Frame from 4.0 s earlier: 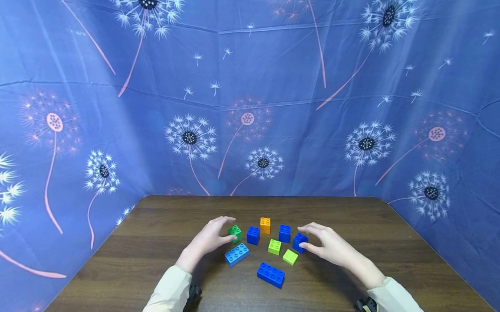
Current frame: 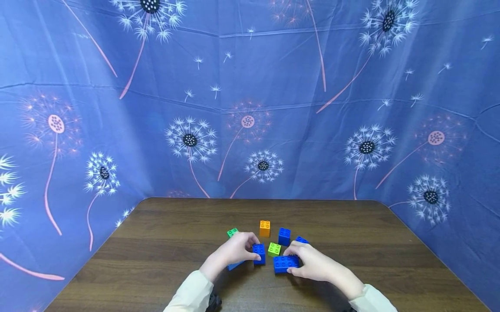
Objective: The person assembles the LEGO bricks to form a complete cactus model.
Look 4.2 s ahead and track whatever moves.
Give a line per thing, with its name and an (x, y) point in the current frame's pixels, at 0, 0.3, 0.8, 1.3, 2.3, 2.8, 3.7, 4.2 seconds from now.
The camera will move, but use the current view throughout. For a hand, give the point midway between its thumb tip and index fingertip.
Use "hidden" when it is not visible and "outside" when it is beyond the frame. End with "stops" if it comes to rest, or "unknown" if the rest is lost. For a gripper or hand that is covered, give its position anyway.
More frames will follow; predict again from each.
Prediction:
small dark blue square brick: (259, 254) (261, 257) (262, 263) (262, 265) (262, 265) (263, 267) stops
long dark blue brick: (286, 264) (286, 262) (288, 259) (287, 256) (276, 252) (272, 255) stops
left hand: (264, 255) (267, 258) (268, 265) (265, 267) stops
right hand: (290, 267) (291, 264) (293, 262) (290, 258) (279, 256) (276, 259) stops

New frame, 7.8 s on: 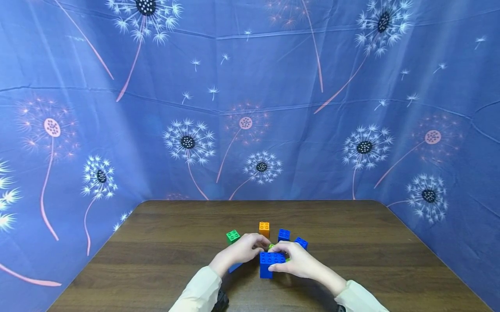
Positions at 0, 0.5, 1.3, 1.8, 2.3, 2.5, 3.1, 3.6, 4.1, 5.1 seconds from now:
lime green square brick: (271, 247) (270, 247) (266, 247) (265, 247) (265, 247) (263, 248) (262, 247) (262, 245) (258, 244) (258, 242)
left hand: (271, 251) (272, 252) (267, 251) (268, 252) (267, 251) (265, 252) (266, 251) (265, 249) (263, 247) (263, 245)

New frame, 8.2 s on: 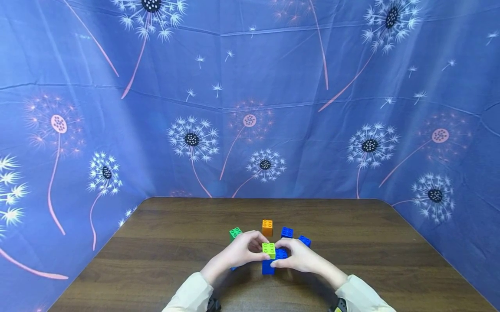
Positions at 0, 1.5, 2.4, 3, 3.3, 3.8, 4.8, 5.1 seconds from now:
long light blue brick: (234, 268) (234, 268) (234, 268) (234, 268) (234, 268) (234, 268) (241, 259) (242, 258)
left hand: (274, 253) (270, 254) (269, 254) (269, 253) (265, 252) (254, 249) (245, 257) (245, 260)

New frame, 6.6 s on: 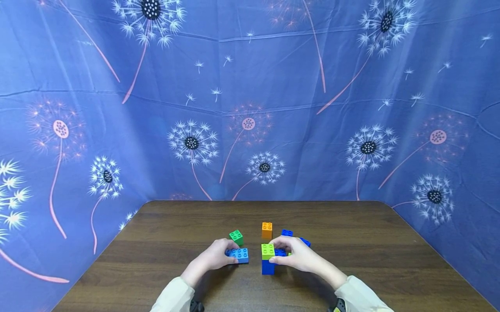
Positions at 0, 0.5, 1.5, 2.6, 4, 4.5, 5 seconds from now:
long light blue brick: (237, 256) (239, 251) (242, 244) (248, 240) (259, 244) stops
left hand: (242, 259) (243, 253) (245, 245) (252, 242) (264, 246) stops

